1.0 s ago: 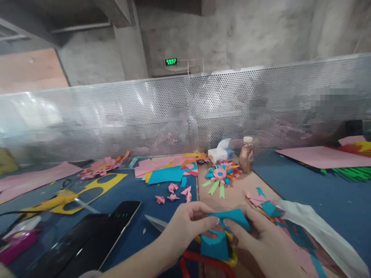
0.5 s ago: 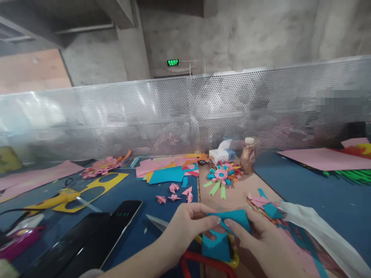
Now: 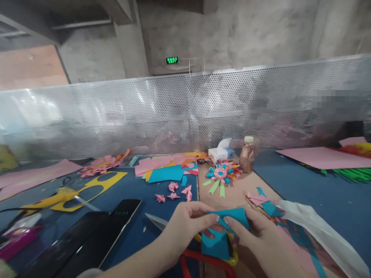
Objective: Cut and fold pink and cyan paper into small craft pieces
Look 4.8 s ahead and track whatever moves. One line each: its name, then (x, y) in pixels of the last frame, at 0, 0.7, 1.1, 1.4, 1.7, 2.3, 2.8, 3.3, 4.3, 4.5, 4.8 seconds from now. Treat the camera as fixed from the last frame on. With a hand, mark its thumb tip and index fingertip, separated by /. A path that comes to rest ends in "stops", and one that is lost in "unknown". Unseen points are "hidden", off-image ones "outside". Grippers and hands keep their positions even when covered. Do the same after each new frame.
left hand: (219, 216)/(219, 217) (220, 216)/(220, 218) (219, 216)/(218, 217) (218, 212)/(217, 216) (217, 212)/(217, 217) (216, 209)/(215, 215) (216, 209)/(212, 215) (215, 210)/(211, 218) (218, 211)/(216, 218) stops
right hand: (232, 216)/(228, 224) (228, 215)/(230, 226) (230, 216)/(233, 225) (233, 212)/(227, 215) (234, 212)/(229, 217) (236, 209)/(233, 219) (233, 213)/(234, 219) (233, 213)/(235, 222) (228, 214)/(231, 224) (227, 214)/(231, 223) (230, 212)/(237, 226)

